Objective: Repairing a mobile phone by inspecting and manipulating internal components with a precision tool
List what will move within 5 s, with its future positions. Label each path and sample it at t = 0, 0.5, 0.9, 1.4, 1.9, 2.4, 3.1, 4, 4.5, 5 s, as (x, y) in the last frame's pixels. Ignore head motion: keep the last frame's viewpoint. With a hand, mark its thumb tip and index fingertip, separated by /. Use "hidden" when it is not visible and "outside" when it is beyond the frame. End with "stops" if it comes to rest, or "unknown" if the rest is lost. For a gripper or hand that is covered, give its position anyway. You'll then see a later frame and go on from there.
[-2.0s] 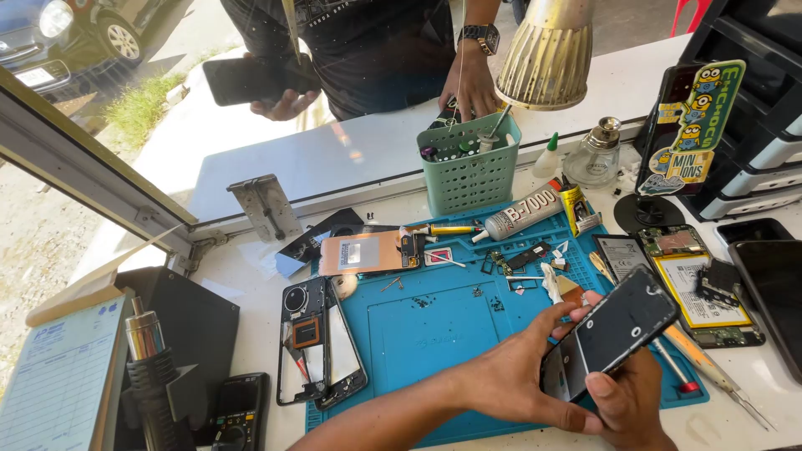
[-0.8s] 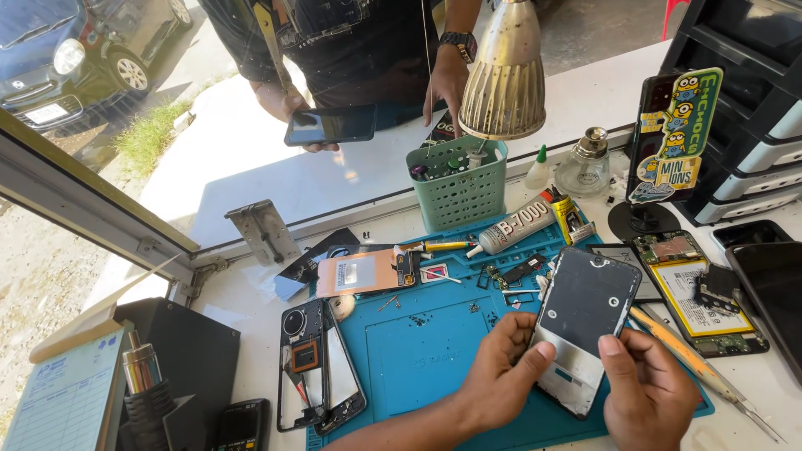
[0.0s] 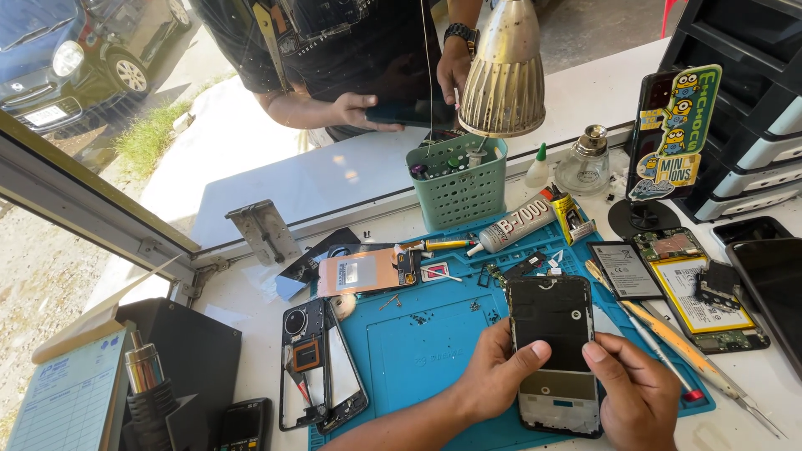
black and silver phone midframe: (554, 356) (547, 368) (542, 371) (527, 358) (527, 351) (528, 358) (532, 351) (555, 340) (557, 350) (526, 359)
left hand: (545, 341)/(559, 314) (551, 354)/(566, 321) (542, 355)/(567, 322) (525, 345)/(547, 315) (526, 343)/(544, 311) (531, 342)/(549, 317) (541, 342)/(559, 317) (537, 331)/(554, 323) (534, 340)/(556, 320) (535, 345)/(556, 321)
right hand: (591, 348)/(578, 347) (584, 352)/(566, 347) (580, 345)/(554, 357) (583, 338)/(574, 328) (587, 341)/(575, 336) (577, 338)/(568, 340) (564, 334)/(564, 334) (631, 389)/(642, 365) (624, 399)/(633, 383) (619, 409)/(625, 388)

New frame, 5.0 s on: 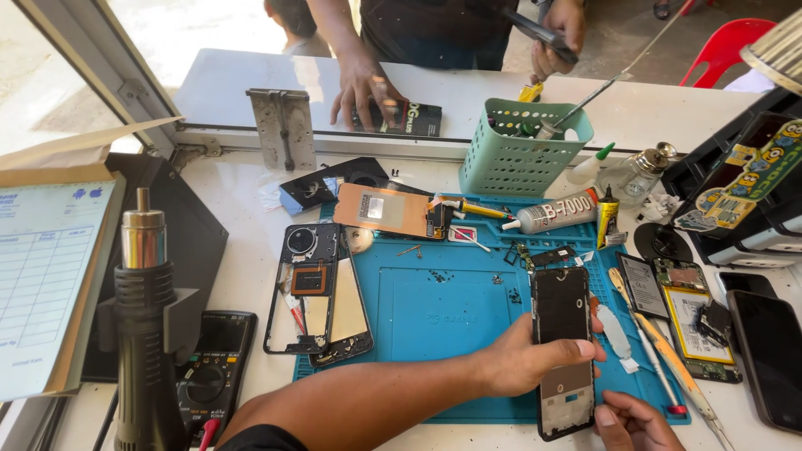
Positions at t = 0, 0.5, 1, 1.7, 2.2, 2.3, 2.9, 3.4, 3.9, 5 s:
black and silver phone midframe: (563, 352) (562, 340) (559, 334) (574, 352) (565, 335) (568, 336) (586, 339) (581, 343) (607, 361) (608, 407)
metal tweezers: (709, 420) (709, 420) (709, 420) (709, 420) (711, 420) (712, 421) (714, 421) (711, 432) (735, 436) outside
left hand: (588, 343)/(598, 323) (555, 294)/(613, 337) (542, 277)/(612, 312) (556, 303)/(626, 339) (547, 300)/(597, 312) (554, 310)/(592, 306) (592, 353)/(595, 305) (599, 355)/(593, 305) (643, 419)/(611, 330) outside/(616, 364)
right hand: (598, 411)/(604, 394) (589, 422)/(595, 388) (591, 419)/(582, 403) (625, 378)/(623, 361) (688, 384)/(681, 372) (689, 382)/(683, 372) (697, 364)/(697, 377) (699, 388)/(698, 397) (740, 436)/(724, 401) outside/(634, 448)

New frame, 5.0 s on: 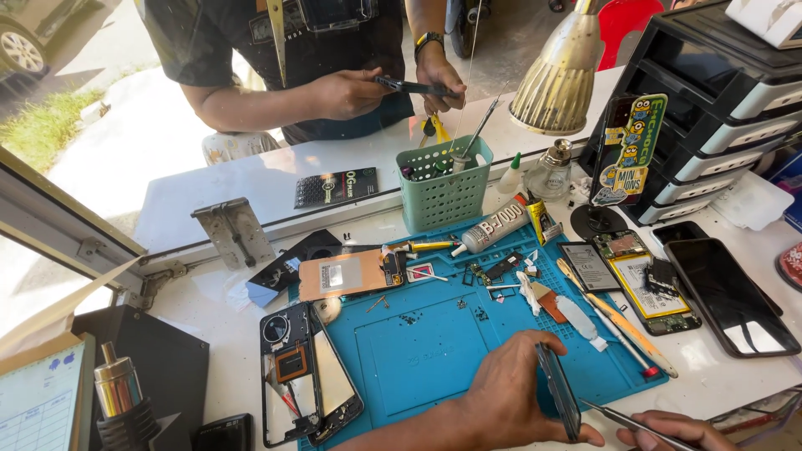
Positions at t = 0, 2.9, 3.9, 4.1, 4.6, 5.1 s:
black and silver phone midframe: (559, 391) (548, 390) (549, 389) (549, 389) (550, 387) (546, 381)
metal tweezers: (642, 428) (591, 444) (603, 442) (602, 440) (619, 450) outside
left hand: (591, 434)/(563, 349) (579, 428)/(547, 354) (580, 426)/(550, 353) (584, 424)/(550, 355) stops
right hand: outside/(638, 417) (581, 437)/(579, 432) (593, 420)/(579, 419) (599, 447)/(582, 417) (604, 436)/(589, 420) (608, 449)/(590, 424)

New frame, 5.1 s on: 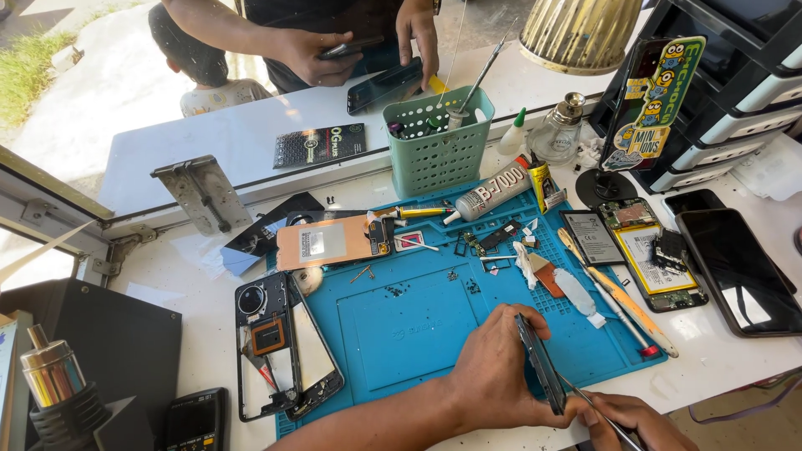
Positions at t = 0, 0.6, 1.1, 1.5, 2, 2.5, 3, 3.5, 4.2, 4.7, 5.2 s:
black and silver phone midframe: (541, 363) (526, 354) (524, 366) (525, 364) (525, 365) (531, 356) (531, 352) (528, 352) (523, 362) (520, 352) (514, 351)
metal tweezers: (606, 420) outside outside outside outside outside (573, 414) (574, 410) outside (608, 447) (609, 448)
left hand: (579, 408)/(545, 333) (560, 395)/(548, 320) (561, 397)/(551, 326) (561, 399)/(550, 325) (561, 400)/(549, 327) (565, 397)/(550, 325) (573, 395)/(554, 329) (570, 394)/(549, 328) (571, 388)/(542, 325) (574, 383)/(529, 315) (567, 381)/(529, 317)
right hand: (597, 416)/(580, 391) (591, 412)/(592, 406) (587, 428)/(587, 419) (588, 429)/(589, 422) (587, 434)/(588, 424) (582, 428)/(578, 436) (562, 414)/(558, 404) (562, 416)/(558, 386) (593, 423)/(586, 423) (592, 416)/(588, 416) (591, 405)/(585, 404)

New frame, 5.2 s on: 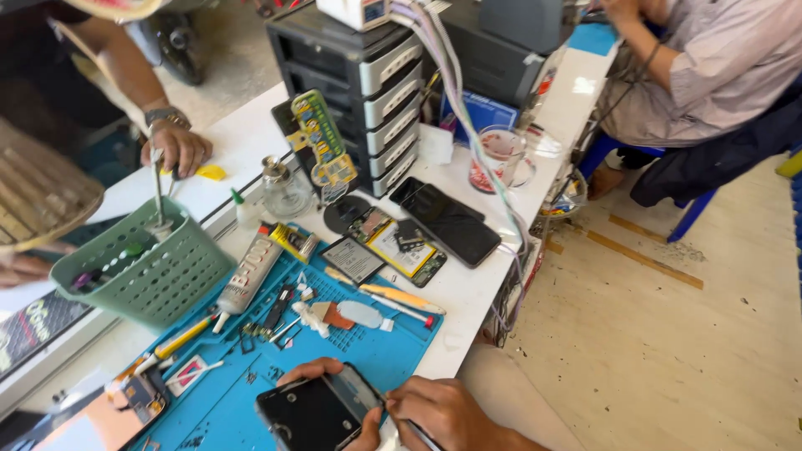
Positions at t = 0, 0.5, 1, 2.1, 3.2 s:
metal tweezers: (419, 433) (417, 424) (411, 418) hidden (414, 421)
right hand: (391, 410)/(387, 412) (391, 411)/(388, 410) (388, 413)/(393, 414) (391, 409)/(402, 411) (387, 422)/(403, 425)

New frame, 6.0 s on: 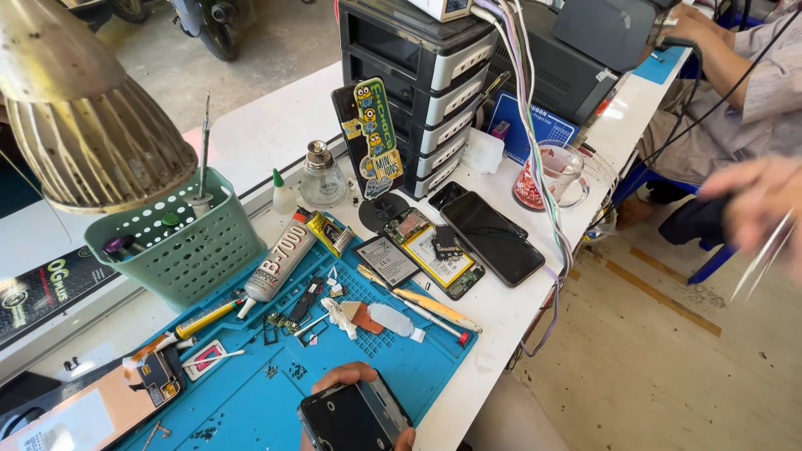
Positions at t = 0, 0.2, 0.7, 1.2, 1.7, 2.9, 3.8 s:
black and silver phone midframe: (355, 417) (356, 421) (354, 422) (352, 423) (348, 441) (343, 448) (342, 447)
metal tweezers: (767, 254) (613, 396) (548, 410) (530, 435) (549, 414) outside outside
left hand: (417, 416)/(361, 369) (416, 422)/(360, 374) (412, 427)/(360, 375) (409, 422)/(354, 381) (403, 449)/(361, 386) outside/(356, 388) outside/(357, 388)
right hand: (784, 284)/(741, 280) (574, 421)/(544, 432) (508, 417)/outside outside/(477, 450) (512, 424)/(479, 424) outside outside

